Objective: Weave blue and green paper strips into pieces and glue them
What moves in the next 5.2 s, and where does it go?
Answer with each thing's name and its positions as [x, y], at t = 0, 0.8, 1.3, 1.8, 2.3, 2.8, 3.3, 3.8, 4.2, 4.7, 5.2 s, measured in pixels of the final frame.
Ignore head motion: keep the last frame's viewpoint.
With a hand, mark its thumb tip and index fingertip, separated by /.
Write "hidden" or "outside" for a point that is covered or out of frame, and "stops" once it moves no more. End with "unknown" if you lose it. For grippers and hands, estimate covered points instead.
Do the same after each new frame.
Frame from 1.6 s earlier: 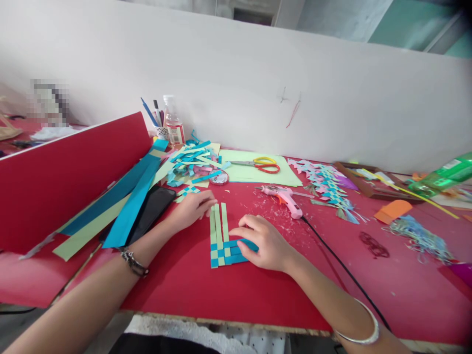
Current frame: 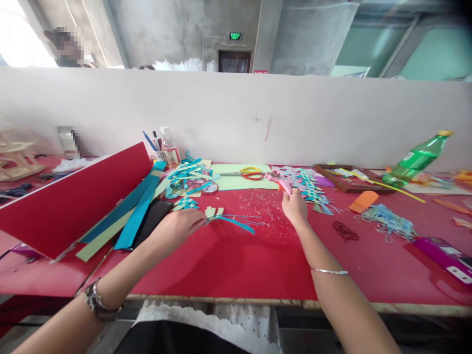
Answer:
blue and green paper weave with long strips: [218, 217] [209, 230] [218, 235] [219, 236] [219, 235] [220, 234] [219, 234] [218, 235] [216, 236] stops
pink hot glue gun: [283, 183] [286, 184] [277, 196] [274, 199] [274, 199] [274, 199] [274, 199] [274, 199] [274, 199] [274, 199] [277, 197]
left hand: [204, 220]/[203, 226] [193, 232]/[184, 242] [202, 235]/[203, 230] [201, 236]/[208, 226] [202, 237]/[208, 223] [202, 236]/[207, 224] [203, 237]/[207, 225] [203, 237]/[209, 221] [202, 237]/[210, 221] [202, 242]/[208, 239] [197, 248]/[209, 243]
right hand: [287, 193]/[289, 191] [289, 194]/[292, 190] [281, 201]/[283, 201] [242, 200]/[236, 198] [231, 210]/[214, 214] [226, 208]/[218, 209] [214, 214]/[213, 203] [212, 202]/[212, 202] [205, 197]/[213, 201] [239, 197]/[242, 205] [278, 206]/[284, 207]

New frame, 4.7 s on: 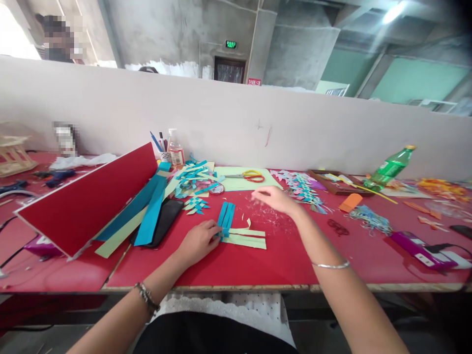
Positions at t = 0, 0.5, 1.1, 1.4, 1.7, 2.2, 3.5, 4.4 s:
pink hot glue gun: [280, 196] [279, 198] [274, 192] [262, 198] [246, 206] [241, 211] [244, 206] [252, 199]
right hand: [254, 195]/[255, 203] [280, 205]/[285, 206] [276, 199]/[276, 196] [261, 208]/[268, 197] [250, 217]/[253, 203] [248, 220]/[246, 206] [253, 212]/[250, 203] [259, 205]/[257, 198]

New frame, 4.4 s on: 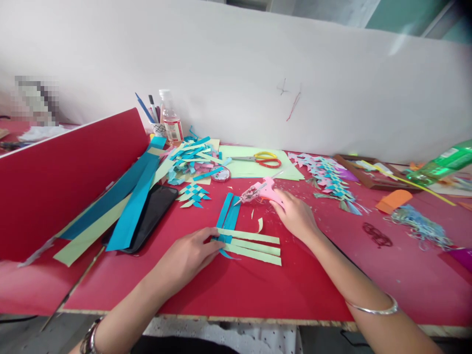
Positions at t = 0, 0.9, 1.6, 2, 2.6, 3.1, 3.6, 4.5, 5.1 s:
blue and green paper weave with long strips: [233, 238] [234, 237] [227, 232] [227, 230] [227, 230] [227, 229] [230, 232] [233, 231] [234, 231]
pink hot glue gun: [265, 192] [289, 189] stops
left hand: [216, 249]/[225, 248] [214, 249]/[225, 245] [214, 246]/[220, 231] [213, 245]/[221, 232] [212, 246]/[221, 233] [211, 245]/[221, 239] [212, 245]/[221, 241] [219, 248]/[224, 231] [221, 248]/[224, 233]
right hand: [274, 200]/[271, 189] [290, 191]/[296, 185] [230, 222]/[231, 198] [238, 231]/[228, 229] [234, 237]/[223, 225] [236, 225]/[226, 218] [240, 204]/[232, 201] [257, 236]/[252, 228] [264, 238]/[256, 229]

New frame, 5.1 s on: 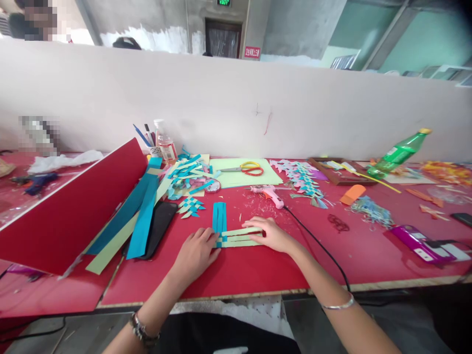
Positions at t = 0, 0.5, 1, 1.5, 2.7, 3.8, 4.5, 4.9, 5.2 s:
left hand: [217, 247]/[219, 236] [216, 247]/[218, 225] [215, 247]/[218, 226] [209, 244]/[210, 236] [225, 249]/[227, 238] [235, 230]/[230, 232] [214, 229]/[217, 229] [210, 228]/[214, 231] [204, 228]/[207, 238]
right hand: [249, 236]/[243, 230] [253, 232]/[253, 234] [260, 228]/[264, 239] [271, 229]/[272, 230] [245, 236]/[243, 237] [237, 223]/[233, 217] [245, 232]/[238, 220] [241, 253]/[237, 231] [248, 249]/[246, 228]

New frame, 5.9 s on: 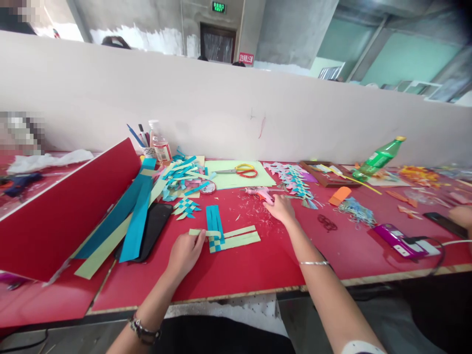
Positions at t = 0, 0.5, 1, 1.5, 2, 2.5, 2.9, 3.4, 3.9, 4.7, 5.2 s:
pink hot glue gun: [265, 195] [280, 187] [254, 225] [252, 226] [260, 226] [272, 225] [281, 225] [266, 222] [256, 222] [286, 212] [288, 216]
left hand: [205, 230]/[207, 243] [206, 231]/[209, 243] [205, 229]/[208, 243] [204, 229]/[209, 243] [204, 229]/[208, 243] [205, 229]/[208, 243] [205, 230]/[208, 243] [204, 230]/[208, 243] [205, 230]/[208, 244] [205, 230]/[208, 244] [219, 241]/[220, 239]
right hand: [267, 202]/[273, 197] [280, 198]/[282, 192] [257, 241]/[262, 225] [258, 241]/[259, 226] [266, 241]/[267, 228] [278, 241]/[280, 229] [287, 239]/[289, 227] [269, 240]/[276, 223] [264, 239]/[265, 223] [288, 227]/[295, 215] [281, 222]/[281, 213]

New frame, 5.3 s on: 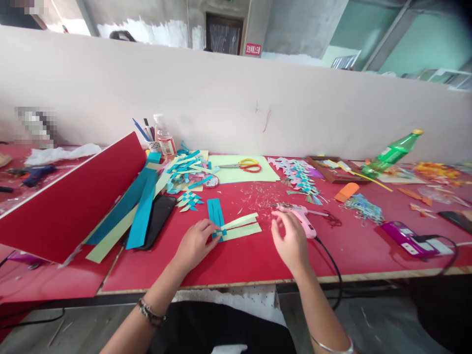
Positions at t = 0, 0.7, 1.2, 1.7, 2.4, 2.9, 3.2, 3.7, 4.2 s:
pink hot glue gun: [299, 215] [299, 215] [299, 215] [299, 215] [299, 215] [299, 215] [294, 213] [294, 210] [258, 227]
left hand: [219, 235]/[221, 231] [217, 236]/[218, 228] [217, 236]/[218, 229] [217, 236]/[218, 230] [217, 235]/[220, 233] [226, 234]/[220, 233] [217, 225]/[218, 232] [214, 228]/[212, 236] [210, 226]/[209, 238]
right hand: [275, 222]/[270, 214] [236, 238]/[232, 225] [237, 240]/[235, 224] [255, 229]/[258, 219] [259, 229]/[256, 222] [233, 224]/[228, 215] [289, 219]/[299, 209] [304, 225]/[305, 218] [262, 244]/[270, 228]

